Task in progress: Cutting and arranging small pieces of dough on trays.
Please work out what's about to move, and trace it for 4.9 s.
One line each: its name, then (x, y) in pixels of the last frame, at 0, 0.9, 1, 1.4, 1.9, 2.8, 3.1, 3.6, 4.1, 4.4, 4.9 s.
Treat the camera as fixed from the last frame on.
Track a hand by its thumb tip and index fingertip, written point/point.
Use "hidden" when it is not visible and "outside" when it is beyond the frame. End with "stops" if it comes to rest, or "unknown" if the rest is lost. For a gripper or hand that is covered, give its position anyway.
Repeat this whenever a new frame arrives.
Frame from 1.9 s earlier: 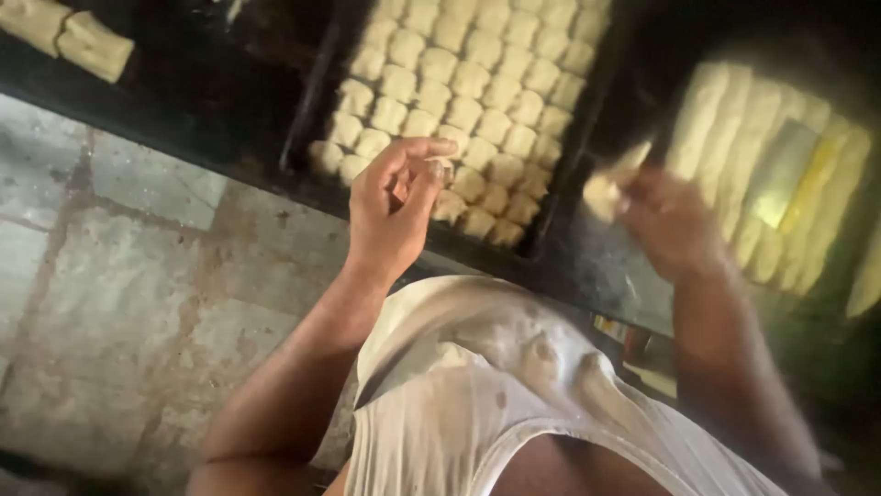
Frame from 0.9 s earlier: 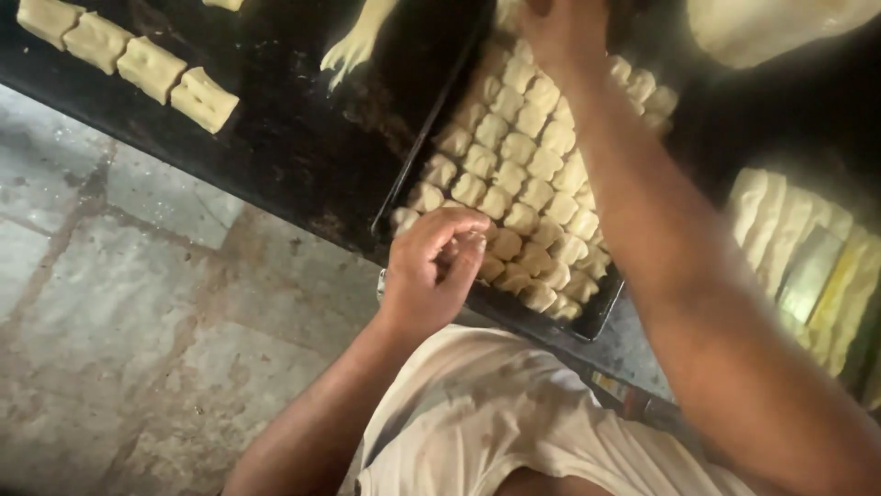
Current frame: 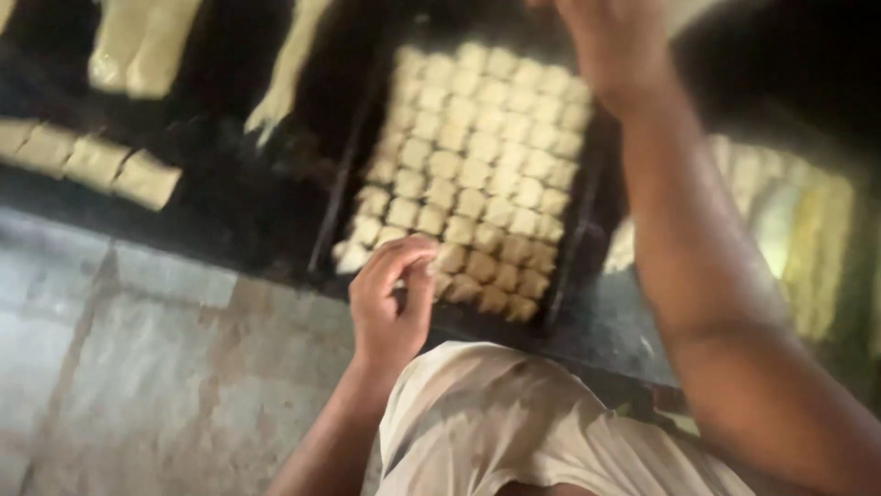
dough scraper with yellow handle: (785, 234) (785, 234) (785, 234) (785, 234) (785, 234) (785, 234) (785, 234) (785, 234) (785, 234) (732, 203) (750, 322)
long dough strip: hidden (813, 321) (857, 365) (813, 334) (829, 329) (784, 328) (789, 329) (794, 316) (796, 330) stops
left hand: (422, 262)/(426, 250) (719, 317)/(750, 276) (713, 320)/(757, 292) (702, 318)/(685, 322) (738, 318)/(720, 328) (679, 321)/(660, 310) (666, 318)/(655, 307) (704, 286)/(692, 277) (694, 302)/(685, 295) (670, 329)/(658, 321) (658, 315)/(650, 304)

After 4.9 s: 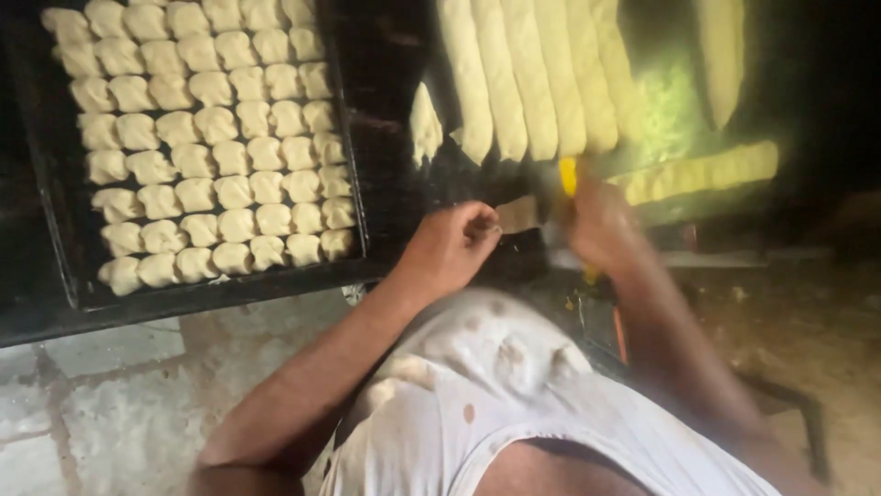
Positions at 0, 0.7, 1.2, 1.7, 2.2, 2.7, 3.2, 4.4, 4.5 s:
dough scraper with yellow handle: (564, 214) (691, 184) (740, 187) (824, 165) (470, 158) stops
small dough piece: hidden (591, 225) (591, 225) (565, 236) (555, 251) (415, 256) (385, 259) (440, 239) (436, 256)
small dough scrap: hidden hidden hidden hidden (670, 150) (670, 150) (540, 187) (464, 206) (459, 221)
left hand: (498, 231)/(494, 219) (476, 233)/(471, 223) (460, 242)/(451, 231) (461, 242)/(448, 229) (478, 238)/(467, 225) (419, 217)/(421, 196) (437, 225)/(430, 197) (471, 200)/(473, 198) (462, 197)/(471, 188)
right hand: (596, 181)/(616, 156) (706, 174)/(715, 180) (798, 180)/(812, 182) (810, 138)/(836, 124) (522, 220)/(509, 185) (542, 194)/(534, 172) (570, 175)/(570, 153) (480, 194)/(484, 182) (472, 225)/(475, 207)

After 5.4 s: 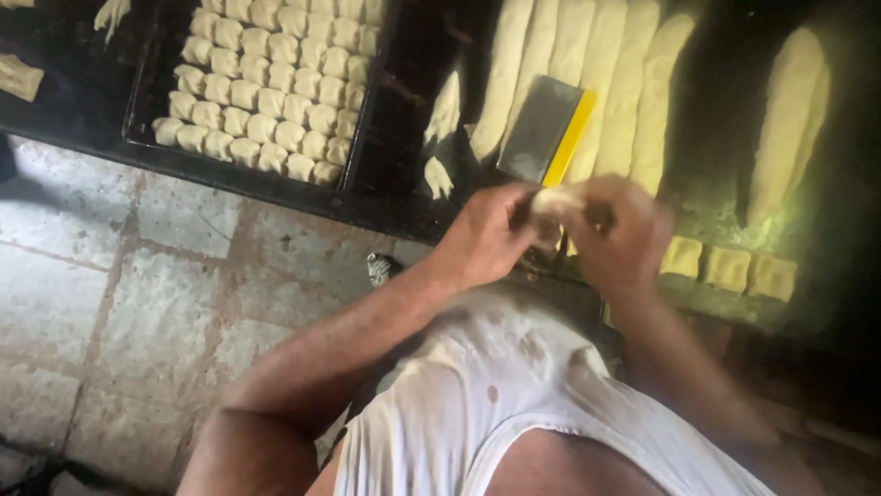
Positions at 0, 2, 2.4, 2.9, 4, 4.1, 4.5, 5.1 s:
small dough piece: (555, 203) outside hidden hidden hidden hidden hidden hidden
small dough piece: (576, 244) (576, 244) (576, 244) (576, 244) (518, 205) (506, 196) (546, 209) (523, 192)
left hand: (547, 223)/(552, 196) (322, 206)/(315, 195) (333, 195)/(329, 180) (514, 234)/(523, 219) (515, 215)/(522, 212) (508, 205)/(522, 199) (522, 203)/(524, 198) (526, 212)/(534, 186)
right hand: (553, 212)/(568, 196) outside (616, 55)/(615, 37) (644, 267)/(648, 264) (520, 205)/(522, 193) (518, 215)/(522, 199) (550, 212)/(550, 191) (534, 216)/(544, 200)

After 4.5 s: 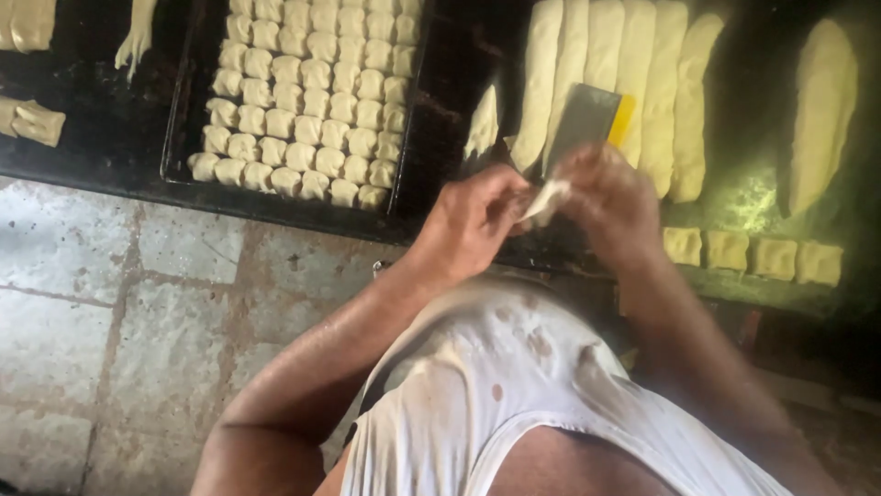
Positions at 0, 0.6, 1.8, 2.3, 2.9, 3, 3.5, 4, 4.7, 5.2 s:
small dough piece: (545, 200) (520, 185) (524, 160) (285, 35) (277, 52) (262, 25) stops
left hand: (522, 195)/(524, 190) (526, 204)/(533, 178) (335, 209)/(326, 184) (248, 249)/(233, 233) (228, 249)/(218, 239) (220, 250)/(210, 240) (199, 258)/(194, 251) (188, 266)/(185, 261) (205, 256)/(198, 248) (213, 254)/(203, 247)
right hand: (548, 203)/(547, 183) (534, 208)/(544, 190) (537, 163)/(536, 138) (329, 25)/outside (349, 20)/(331, 19) (376, 7)/(360, 4) outside outside (346, 71)/(328, 6) (400, 39)/outside

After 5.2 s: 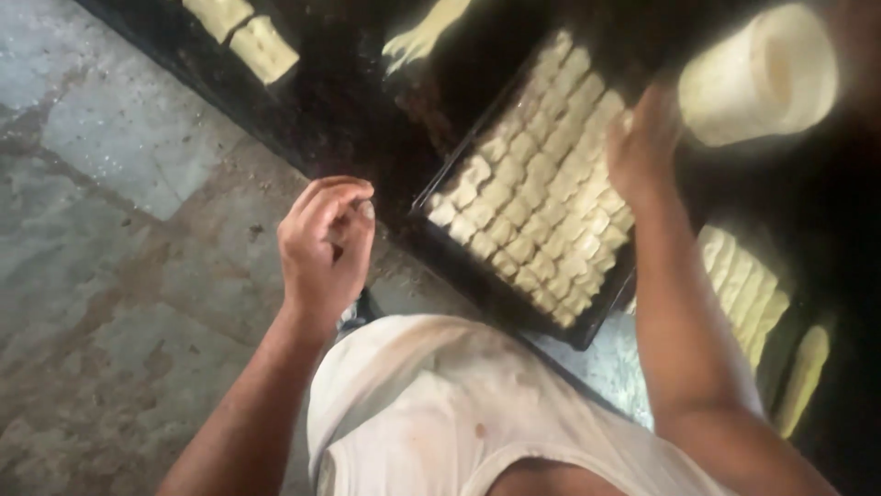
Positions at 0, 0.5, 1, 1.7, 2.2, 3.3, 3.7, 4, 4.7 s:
left hand: (365, 205)/(366, 193) (414, 210)/(418, 200) (461, 206)/(467, 192) (420, 208)/(420, 198) (424, 194)/(428, 183) (435, 188)/(442, 178) (399, 174)/(404, 168) (385, 171)/(389, 162) (381, 177)/(387, 167)
right hand: (594, 120)/(630, 86) (575, 144)/(628, 104) (688, 114)/(703, 106) (646, 128)/(669, 100) (476, 175)/(480, 125) (567, 232)/(555, 250) (516, 210)/(506, 215) (494, 176)/(480, 192) (471, 159)/(498, 110)

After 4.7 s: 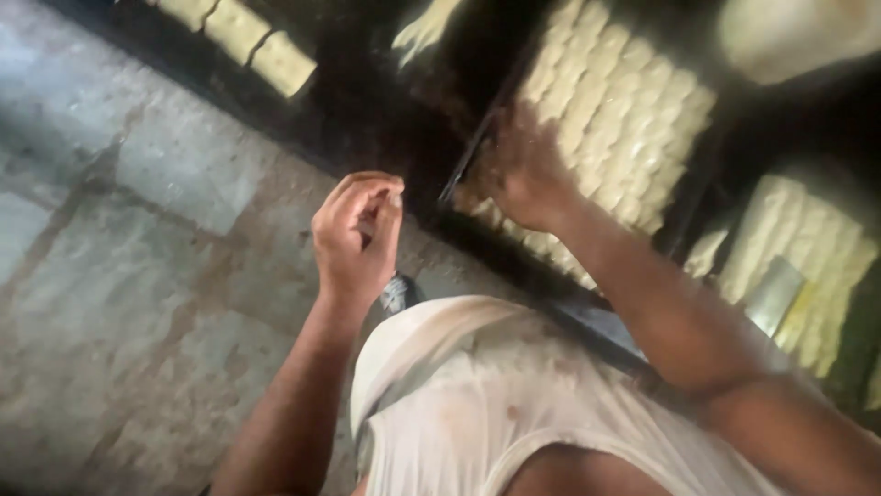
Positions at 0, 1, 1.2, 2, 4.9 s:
black baking tray of dough pieces: (589, 138) (589, 138) (589, 138) (589, 138) outside
left hand: (391, 193)/(395, 183) (411, 163)/(419, 155) (420, 154)/(431, 146) (469, 153)/(479, 148) (491, 199)/(482, 175)
right hand: (482, 158)/(504, 105) (631, 78)/(674, 69) (618, 122)/(654, 89) (623, 224)/(621, 221) outside

